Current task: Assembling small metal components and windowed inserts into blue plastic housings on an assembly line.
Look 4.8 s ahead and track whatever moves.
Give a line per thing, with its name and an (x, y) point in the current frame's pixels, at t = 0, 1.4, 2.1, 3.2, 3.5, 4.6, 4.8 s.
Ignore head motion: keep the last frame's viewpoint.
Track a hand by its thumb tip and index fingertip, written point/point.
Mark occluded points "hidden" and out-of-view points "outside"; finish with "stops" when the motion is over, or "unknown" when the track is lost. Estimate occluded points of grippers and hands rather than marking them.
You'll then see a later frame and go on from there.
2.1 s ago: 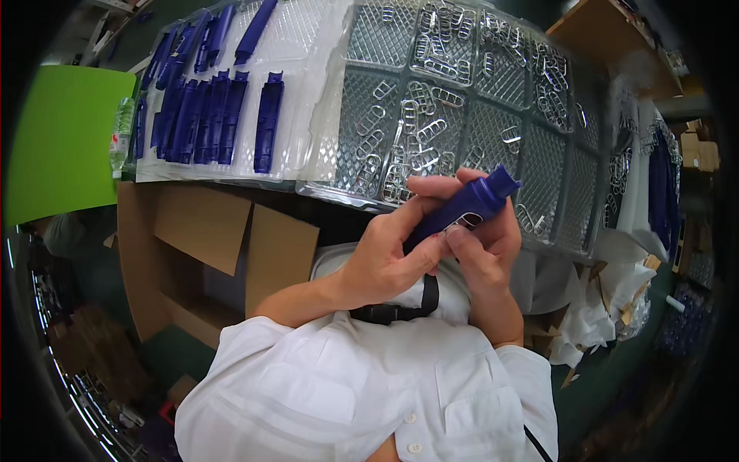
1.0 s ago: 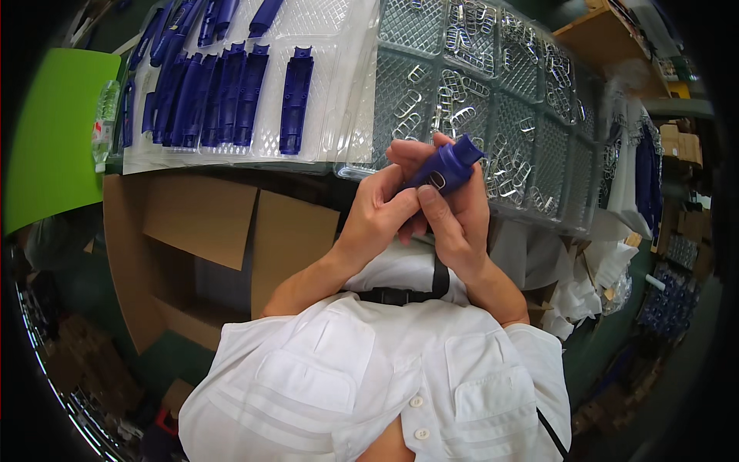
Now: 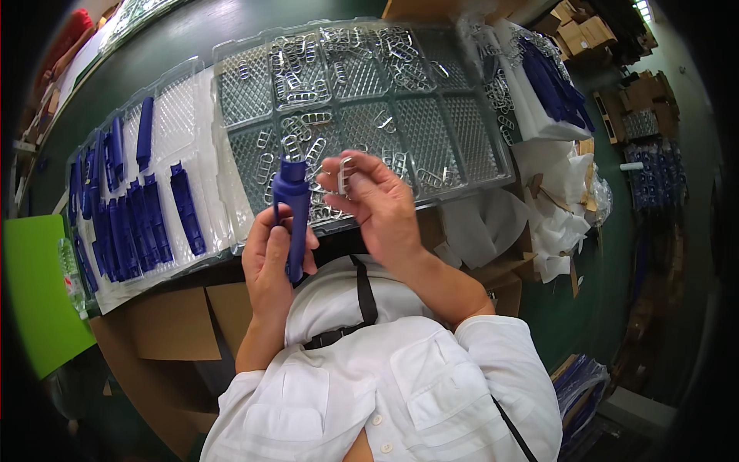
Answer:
blue plastic housing: (292, 217) (264, 242) (318, 232) (336, 229) (334, 221) (339, 228) (343, 221)
chrome oval window insert: hidden (363, 64) (321, 224) (335, 233) (341, 228) (342, 225) (346, 216)
left hand: (274, 226)/(289, 208) (248, 257)/(275, 219) (292, 231)/(321, 205) (327, 257)/(336, 227) (334, 235)/(339, 238) (344, 258)/(317, 215) (349, 256)/(316, 216)
right hand: (362, 170)/(352, 150) (372, 57)/(373, 48) (343, 207)/(334, 199) (342, 207)/(342, 173) (344, 212)/(342, 192) (374, 200)/(338, 162) (368, 194)/(337, 164)

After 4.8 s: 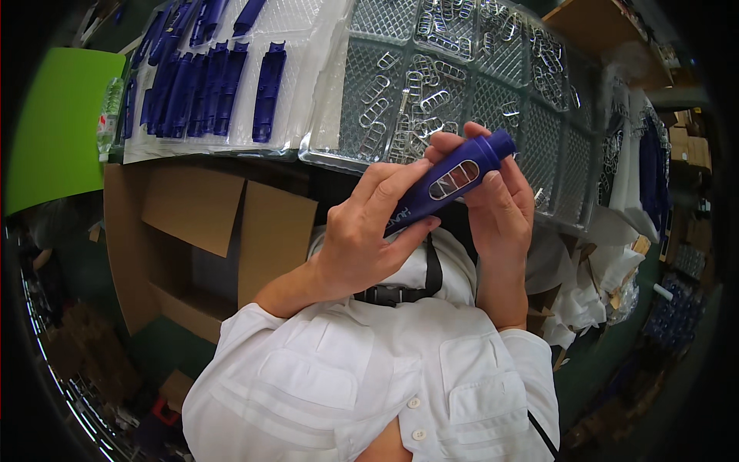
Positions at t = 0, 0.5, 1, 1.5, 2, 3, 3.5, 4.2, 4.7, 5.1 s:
blue plastic housing: (448, 182) (447, 174) (451, 183) (469, 226) (535, 244) (469, 170) (406, 118) (406, 105) (412, 87) hidden
chrome oval window insert: (454, 179) (454, 167) (459, 182) (468, 230) (558, 220) (470, 167) (403, 112) (405, 106) (407, 84) hidden
left hand: (428, 220)/(426, 162) (431, 215)/(425, 156) (437, 215)/(428, 172) (443, 238)/(451, 236) (480, 278)/(498, 253) (465, 120)/(470, 88) (373, 80)/(381, 64) (360, 88)/(357, 54) (364, 55)/(355, 32) outside
right hand: (494, 171)/(469, 123) (492, 150)/(462, 116) (500, 171)/(475, 125) (500, 236)/(493, 179) (565, 257)/(540, 211) (504, 186)/(461, 158) (452, 129)/(408, 121) (471, 106)/(428, 96) (493, 108)/(456, 94) (538, 142)/(520, 115)

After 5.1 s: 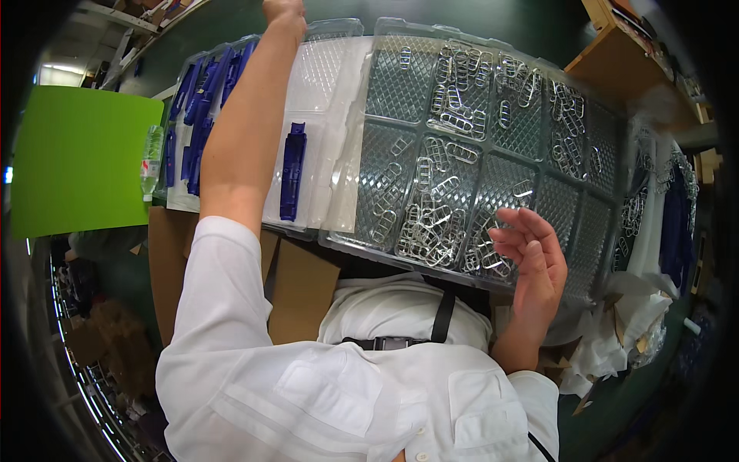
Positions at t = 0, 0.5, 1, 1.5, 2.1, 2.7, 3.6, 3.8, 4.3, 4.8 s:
left hand: outside (148, 270)/(141, 255) (231, 333)/(228, 331) (230, 275)/(231, 270) (265, 232)/(260, 223) (298, 285)/(294, 279) (262, 286)/(275, 292) (302, 285)/(301, 290) (285, 284)/(285, 281) (207, 314)/(209, 302)
right hand: (536, 240)/(524, 208) (563, 132)/(562, 110) (535, 98)/(527, 81) (551, 111)/(547, 92) (537, 120)/(534, 103) (564, 137)/(566, 117) (577, 179)/(580, 158) (573, 172)/(577, 149) (528, 167)/(531, 146) (520, 133)/(524, 120)

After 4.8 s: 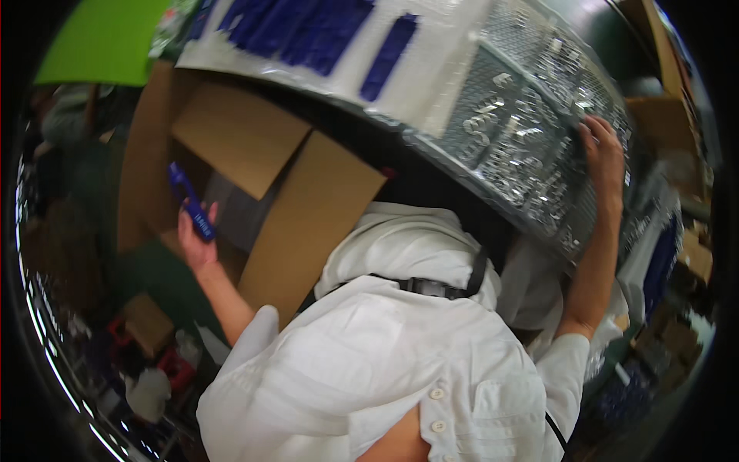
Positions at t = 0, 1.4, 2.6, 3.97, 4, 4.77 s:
blue plastic housing: (192, 203) (528, 185) (539, 218) (532, 200) stops
chrome oval window insert: hidden (587, 231) (530, 226) (547, 211) (545, 211) (528, 204)
left hand: (185, 213)/(190, 198) (525, 213)/(528, 187) (518, 235)/(530, 216) (509, 219)/(527, 200) (509, 220)/(526, 201) (502, 217)/(521, 201)
right hand: (590, 124)/(593, 116) (594, 232)/(607, 222) (551, 210)/(569, 188) (558, 217)/(572, 211) (556, 215)/(569, 209) (539, 203)/(554, 204)

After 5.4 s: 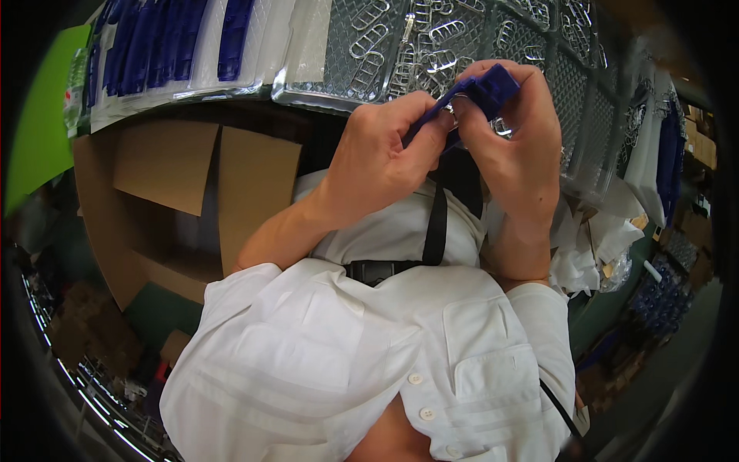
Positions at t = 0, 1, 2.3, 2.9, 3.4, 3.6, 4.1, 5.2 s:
blue plastic housing: (455, 110) (521, 162) hidden hidden hidden hidden hidden hidden
chrome oval window insert: (451, 112) (529, 160) hidden hidden hidden hidden hidden hidden
white foam sheet: (196, 231) (196, 231) (196, 231) (196, 231) (192, 215) (198, 217) (154, 239) (522, 199)
left hand: (445, 124)/(438, 136) (478, 200)/(494, 124) unknown
right hand: (465, 97)/(481, 72) (545, 156)/(557, 113) (554, 175)/(559, 159) (497, 173)/(487, 146) (450, 172)/(442, 161) (445, 163)/(436, 151) (431, 174)/(420, 150) (500, 219)/(501, 215)

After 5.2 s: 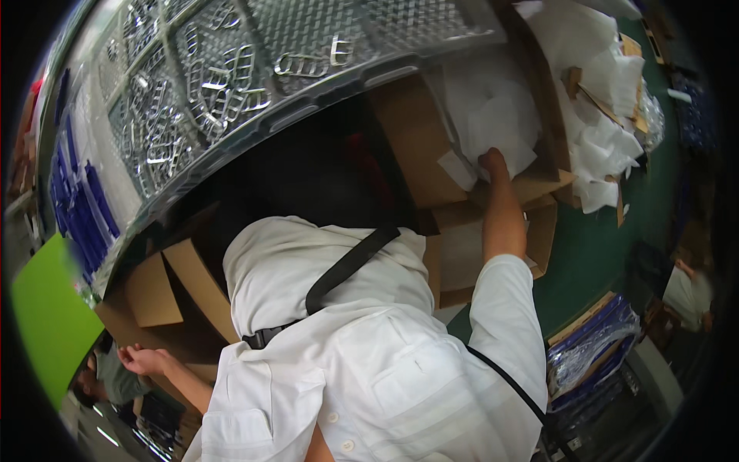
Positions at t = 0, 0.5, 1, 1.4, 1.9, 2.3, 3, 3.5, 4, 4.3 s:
white foam sheet: (494, 118) (478, 129) (368, 183) (368, 183) (368, 183) (368, 183) hidden hidden hidden hidden
blue plastic housing: hidden hidden hidden hidden (219, 315) (144, 349) (166, 165) (148, 185) (166, 166) (147, 161)
chrome oval window insert: hidden hidden hidden (158, 74) (184, 34) (109, 104) (129, 178) (150, 189) (169, 172) (149, 172)
left hand: (124, 346)/(117, 344) (136, 327)/(133, 313) (167, 293)/(163, 287) (226, 272)/(221, 270) (205, 320)/(205, 313) (131, 347)/(124, 328) (172, 202)/(165, 138) (172, 203)/(171, 163) (165, 178)/(183, 169) (153, 188)/(153, 156)
right hand: (483, 154)/(484, 149) (503, 119)/(509, 113) (184, 33)/(175, 28) (172, 69)/(157, 77) (181, 29)/(172, 21) (97, 85)/(97, 75) (132, 153)/(119, 144) (130, 164)/(107, 143) (163, 154)/(147, 130) (146, 148)/(131, 120)

